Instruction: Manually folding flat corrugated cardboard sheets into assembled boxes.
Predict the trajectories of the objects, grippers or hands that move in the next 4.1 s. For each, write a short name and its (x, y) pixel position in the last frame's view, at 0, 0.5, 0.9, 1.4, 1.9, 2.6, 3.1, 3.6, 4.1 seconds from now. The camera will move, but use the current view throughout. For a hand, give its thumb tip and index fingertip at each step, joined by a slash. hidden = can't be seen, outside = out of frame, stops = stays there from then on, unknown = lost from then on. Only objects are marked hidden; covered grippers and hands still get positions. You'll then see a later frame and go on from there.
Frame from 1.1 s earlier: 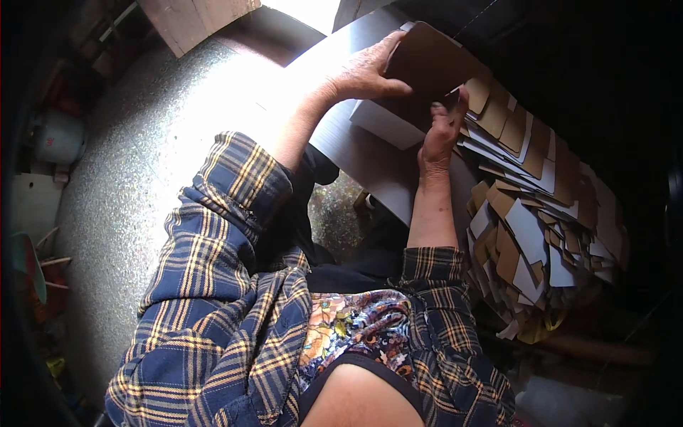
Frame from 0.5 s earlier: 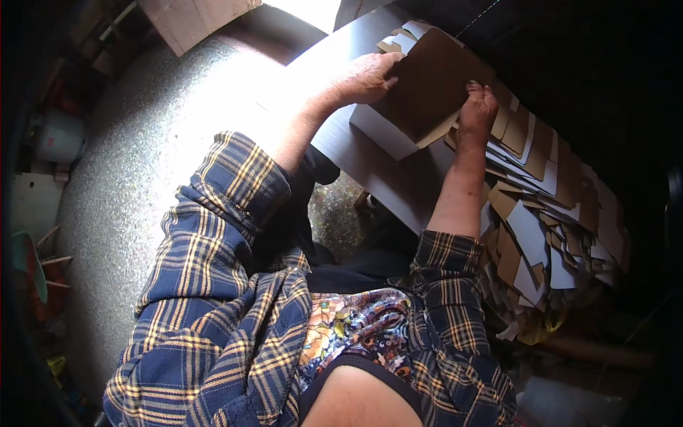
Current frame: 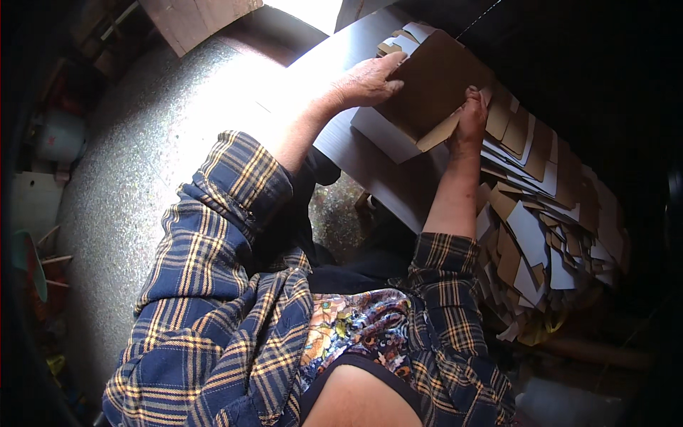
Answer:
white and brown cardboard box: (419, 99) (421, 101) (426, 103) (407, 97) (415, 93) (417, 91) (405, 88) (412, 101) (404, 105)
left hand: (402, 84)/(407, 66) (405, 96)/(400, 66) (438, 104)/(424, 55) (415, 86)/(399, 46) (422, 81)/(415, 40) (417, 83)/(410, 51) (401, 72)/(386, 52) (422, 75)/(403, 41) (418, 70)/(404, 54)
right hand: (468, 87)/(460, 82) (453, 100)/(458, 86) (450, 101)/(463, 83) (454, 132)/(466, 99) (424, 108)/(466, 87) (430, 107)/(463, 88) (412, 118)/(444, 85) (463, 122)/(448, 97) (461, 110)/(432, 97)

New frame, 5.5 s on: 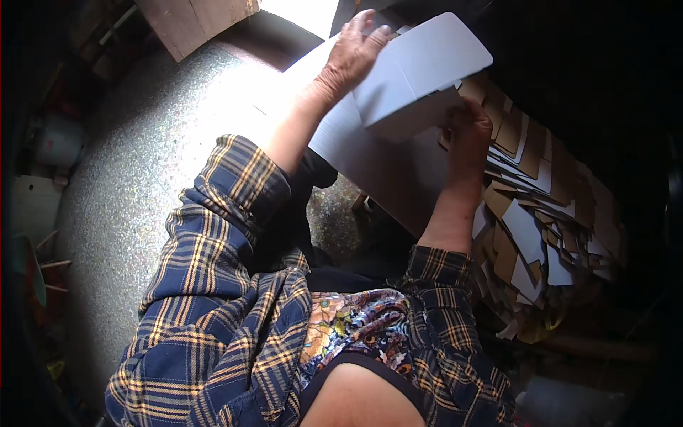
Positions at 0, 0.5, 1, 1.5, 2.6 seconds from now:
white and brown cardboard box: (411, 83) (413, 95) (417, 99) (411, 100) (425, 98)
left hand: (393, 33)/(369, 10) (417, 63)/(410, 49) (415, 73)/(411, 63) (420, 65)/(412, 69) (427, 77)/(412, 48)
right hand: (452, 109)/(449, 99) (454, 124)/(444, 118) (457, 114)/(455, 103) (440, 105)/(436, 105) (438, 111)/(437, 107)

